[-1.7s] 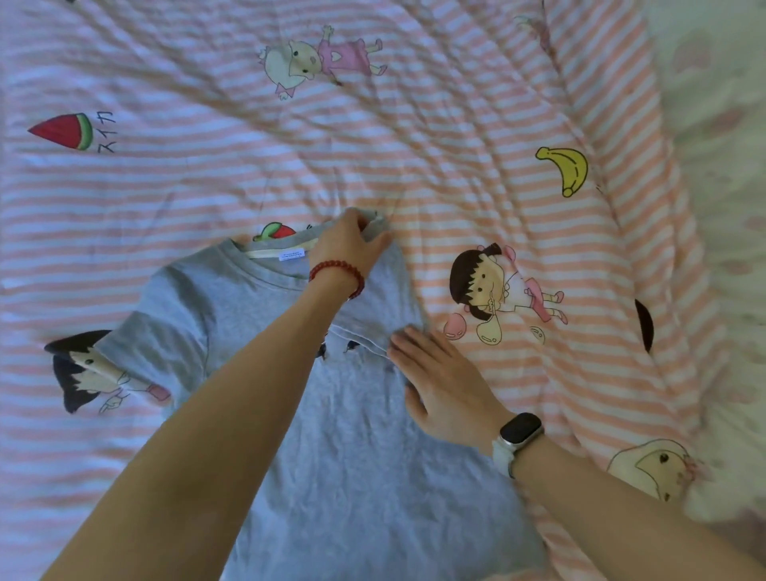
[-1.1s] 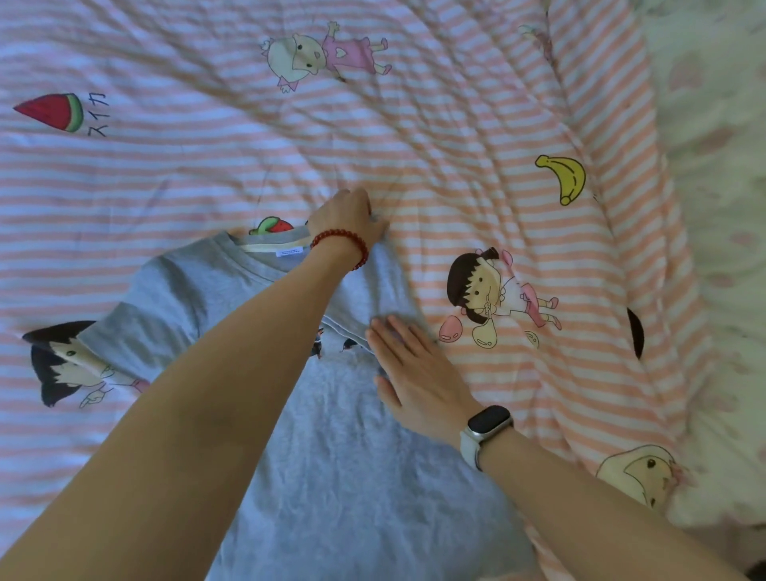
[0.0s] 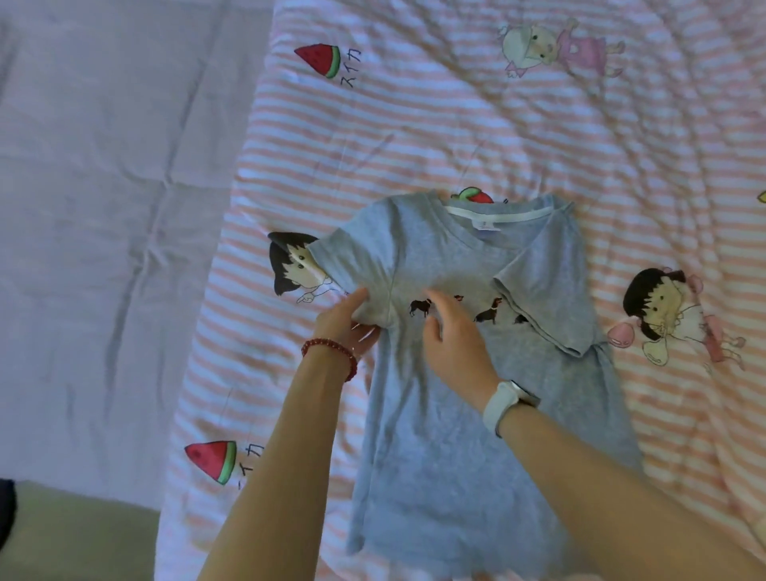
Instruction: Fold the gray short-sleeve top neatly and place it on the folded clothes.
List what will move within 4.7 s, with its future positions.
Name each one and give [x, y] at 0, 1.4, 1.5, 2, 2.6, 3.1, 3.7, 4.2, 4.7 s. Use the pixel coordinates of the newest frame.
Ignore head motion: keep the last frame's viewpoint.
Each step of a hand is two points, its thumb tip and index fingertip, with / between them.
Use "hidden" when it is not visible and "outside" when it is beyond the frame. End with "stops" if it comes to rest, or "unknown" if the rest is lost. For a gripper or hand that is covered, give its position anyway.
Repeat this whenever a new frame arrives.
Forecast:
gray short-sleeve top: [493, 377] [486, 383] [491, 384] [499, 380] [496, 346] [510, 315] [527, 397] [511, 400] [503, 395]
left hand: [370, 293]/[369, 300] [425, 275]/[408, 249] [434, 244]/[403, 208] [476, 293]/[471, 249] [446, 218]/[434, 204] [463, 134]/[455, 119] [454, 382]/[455, 380] [427, 352]/[423, 336] [428, 300]/[414, 287]
right hand: [428, 315]/[421, 288] [503, 270]/[509, 257] [503, 273]/[513, 264] [505, 302]/[500, 271] [540, 224]/[558, 220] [605, 130]/[598, 127] [618, 375]/[607, 371] [601, 369]/[590, 354] [579, 310]/[573, 301]

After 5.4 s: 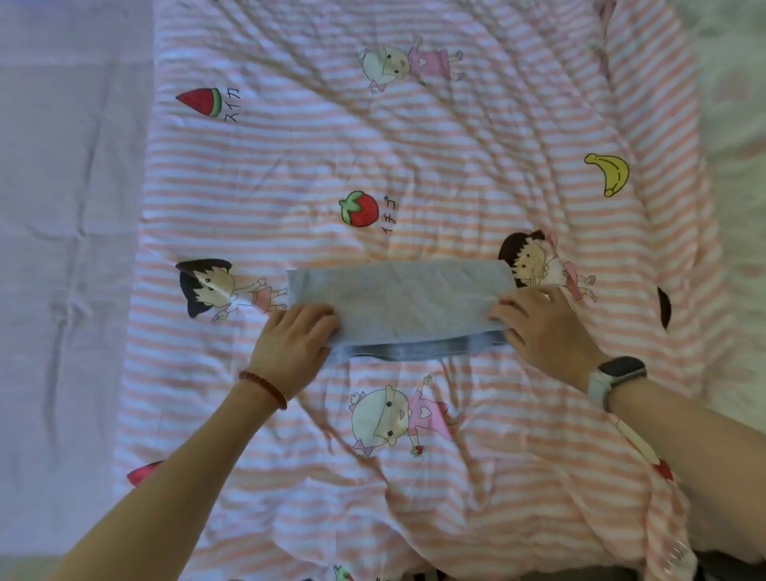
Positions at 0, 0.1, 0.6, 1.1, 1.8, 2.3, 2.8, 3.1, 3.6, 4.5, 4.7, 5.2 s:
gray short-sleeve top: [405, 309] [403, 313] [402, 311] [406, 311] [402, 310] [363, 305] [345, 317] [342, 321] [350, 318] outside outside outside
left hand: [322, 343]/[325, 333] [320, 383]/[324, 357] [379, 306]/[372, 269] [386, 320]/[369, 282] [404, 332]/[390, 292] [331, 328]/[329, 309] [313, 326]/[299, 321] [294, 347]/[291, 346] [309, 303]/[281, 291] outside outside outside
right hand: [507, 324]/[498, 313] [509, 347]/[498, 334] [426, 299]/[422, 266] [508, 296]/[521, 288] [491, 296]/[499, 302] [397, 289]/[398, 272] [378, 303]/[366, 282] [348, 322]/[339, 288] [379, 307]/[397, 278] outside/[298, 529] outside outside

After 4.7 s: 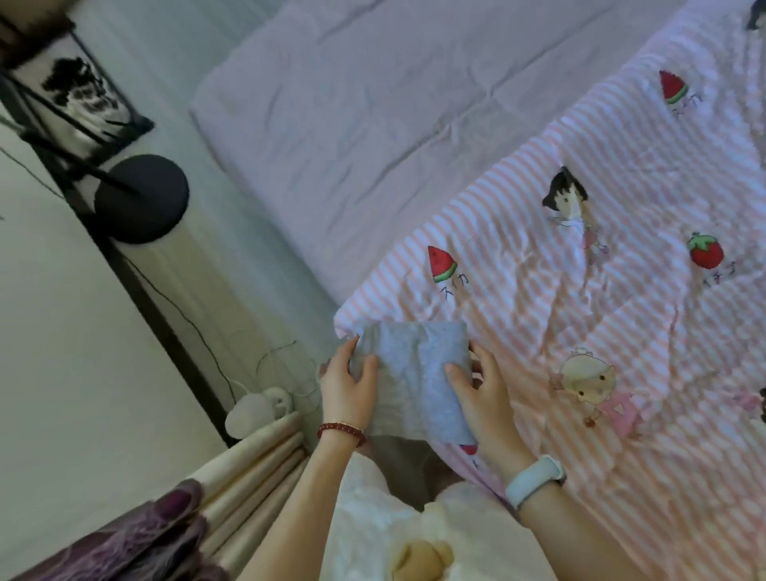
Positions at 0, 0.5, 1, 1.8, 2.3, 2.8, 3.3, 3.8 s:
gray short-sleeve top: [409, 379] [159, 228] outside outside outside outside outside outside
left hand: [371, 353]/[356, 334] [109, 217]/[102, 210] outside outside outside outside outside outside
right hand: [445, 362]/[458, 339] [184, 200]/[191, 174] outside outside outside outside outside outside

